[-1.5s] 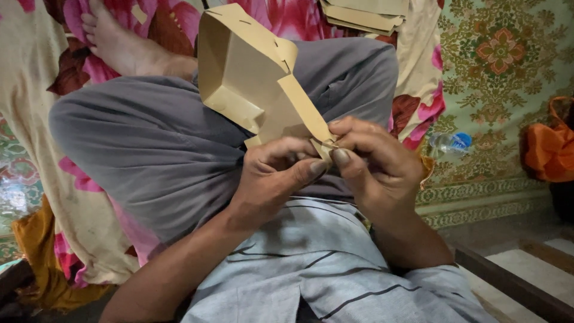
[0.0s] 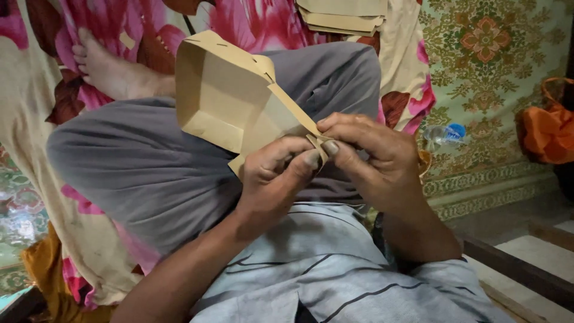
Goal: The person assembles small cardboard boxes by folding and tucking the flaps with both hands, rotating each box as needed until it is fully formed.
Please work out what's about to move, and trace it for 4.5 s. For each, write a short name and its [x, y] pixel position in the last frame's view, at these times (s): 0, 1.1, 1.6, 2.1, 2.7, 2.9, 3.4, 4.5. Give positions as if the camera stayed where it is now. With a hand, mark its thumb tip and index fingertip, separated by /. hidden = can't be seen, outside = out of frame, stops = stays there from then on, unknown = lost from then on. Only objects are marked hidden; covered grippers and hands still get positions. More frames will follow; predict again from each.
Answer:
brown cardboard clamshell box: [249, 109] [247, 109] [243, 108] [237, 109] [237, 106] stops
left hand: [310, 160]/[320, 158] [302, 162]/[310, 161] [295, 160]/[305, 162] [288, 163]/[296, 161] [289, 156]/[298, 155] [286, 156]/[294, 155] [279, 152]/[289, 149] [288, 153]/[299, 151]
right hand: [331, 150]/[326, 135] [323, 152]/[316, 139] [318, 153]/[311, 139] [313, 152]/[304, 140] [309, 149]/[303, 134] [304, 149]/[300, 136] [280, 179]/[301, 126] [305, 158]/[308, 125]

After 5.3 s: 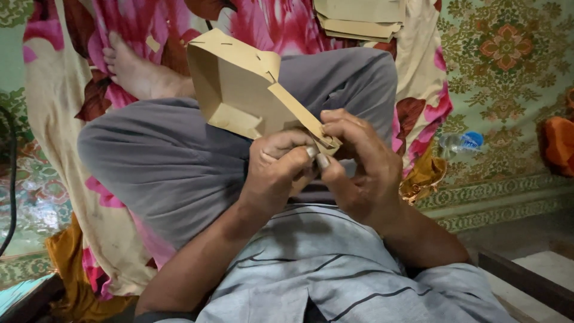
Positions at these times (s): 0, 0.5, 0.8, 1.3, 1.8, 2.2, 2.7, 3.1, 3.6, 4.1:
brown cardboard clamshell box: [260, 103] [262, 99] [263, 97] [265, 99] [266, 97] [265, 95] [262, 94] [260, 93] [259, 94] [299, 100]
left hand: [305, 158]/[317, 157] [305, 143]/[318, 142] [318, 134]/[323, 135] [326, 137]/[331, 135] [331, 132]/[338, 130] [329, 129]/[335, 129] [325, 126]/[333, 121] [329, 126]/[338, 120] [329, 125]/[336, 118] [330, 170]/[340, 168]
right hand: [326, 162]/[328, 127] [330, 153]/[333, 122] [330, 140]/[335, 120] [344, 136]/[339, 121] [348, 133]/[346, 121] [344, 129]/[342, 119] [346, 121]/[342, 112] [344, 122]/[340, 115] [341, 123]/[340, 112] [354, 142]/[339, 125]

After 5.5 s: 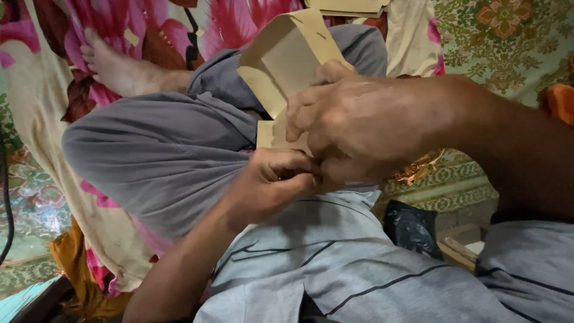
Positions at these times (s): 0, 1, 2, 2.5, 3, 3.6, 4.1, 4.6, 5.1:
brown cardboard clamshell box: [296, 97] [297, 100] [301, 101] [297, 97] [296, 92] [291, 93] [294, 91] [289, 95] [286, 103]
left hand: [311, 184]/[320, 184] [300, 178]/[307, 173] [309, 190]/[320, 193] [306, 184]/[313, 184] [296, 176]/[303, 173] [293, 191]/[302, 189] [293, 183]/[302, 182] [269, 185]/[283, 169] [281, 182]/[284, 169]
right hand: [324, 180]/[332, 175] [336, 164]/[320, 160] [332, 171]/[333, 175] [320, 166]/[318, 173] [309, 168]/[303, 165] [310, 174]/[316, 169] [310, 175]/[318, 170] [309, 151]/[301, 147] [316, 151]/[296, 137]

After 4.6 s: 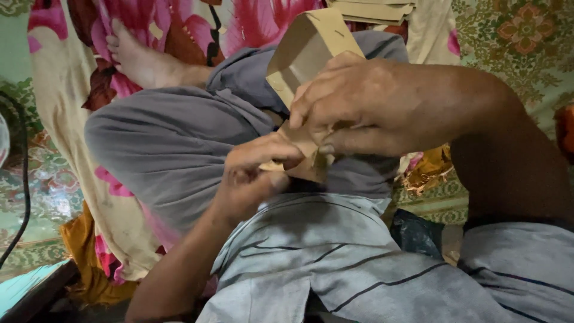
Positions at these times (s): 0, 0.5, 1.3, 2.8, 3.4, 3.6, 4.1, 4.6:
brown cardboard clamshell box: [312, 92] [308, 100] [295, 115] [257, 74] [268, 67] [269, 67] [259, 68] [258, 66]
left hand: [285, 180]/[298, 166] [295, 178]/[300, 165] [294, 177]/[293, 168] [255, 149]/[255, 148] [253, 144]/[255, 142] [252, 141]/[253, 139] [243, 135]/[246, 133] [244, 130]/[246, 131]
right hand: [328, 149]/[320, 143] [334, 149]/[315, 134] [322, 171]/[322, 157] [284, 140]/[277, 136] [263, 139]/[262, 139] [263, 142]/[265, 140] [259, 141]/[253, 135] [262, 130]/[261, 131]

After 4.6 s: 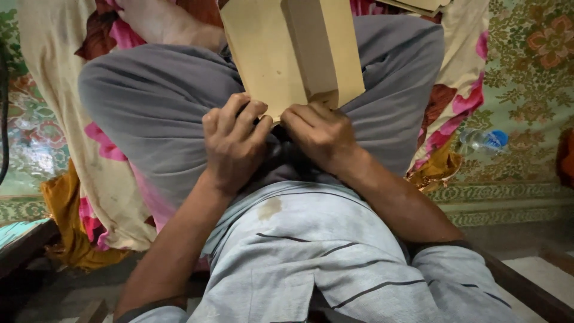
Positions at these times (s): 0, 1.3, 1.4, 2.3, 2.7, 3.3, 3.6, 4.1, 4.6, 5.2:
brown cardboard clamshell box: [294, 47] [303, 51] [302, 50] [319, 58] [311, 56] [301, 58] [301, 57] [301, 56] [302, 53] [310, 57]
left hand: [270, 114]/[271, 115] [321, 119]/[328, 122] [331, 116]/[338, 120] [337, 113]/[354, 101] [347, 131]/[349, 119] [341, 111]/[342, 105] [355, 109]/[360, 110] [357, 109]/[362, 105] [353, 108]/[360, 110] [366, 114]/[371, 119]
right hand: [285, 117]/[284, 117] [349, 112]/[352, 102] [357, 117]/[357, 108] [355, 105]/[371, 90] [370, 103]/[370, 97] [371, 103]/[370, 103] [372, 101]/[370, 101] [371, 101]/[369, 100] [371, 101]/[370, 98] [378, 117]/[384, 109]

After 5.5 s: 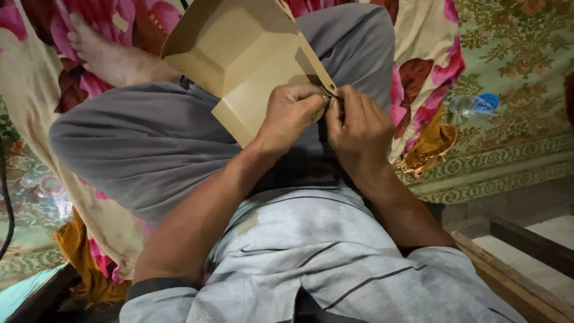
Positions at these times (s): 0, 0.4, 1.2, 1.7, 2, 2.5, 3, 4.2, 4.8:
brown cardboard clamshell box: [251, 63] [259, 59] [255, 52] [258, 48] [260, 52] [255, 49] [249, 59] [242, 62] [247, 61]
left hand: [324, 101]/[326, 111] [335, 99]/[335, 115] [332, 83]/[340, 87] [339, 79]/[342, 74] [335, 79]/[339, 76] [295, 103]/[297, 93] [240, 107]/[238, 96] [237, 103]/[239, 97] [216, 98]/[212, 87]
right hand: [337, 97]/[337, 92] [347, 93]/[351, 78] [347, 70]/[351, 68] [352, 69]/[353, 79] [350, 73]/[351, 81] [348, 65]/[348, 74] [332, 75]/[340, 80] [328, 72]/[334, 76] [337, 62]/[342, 68]

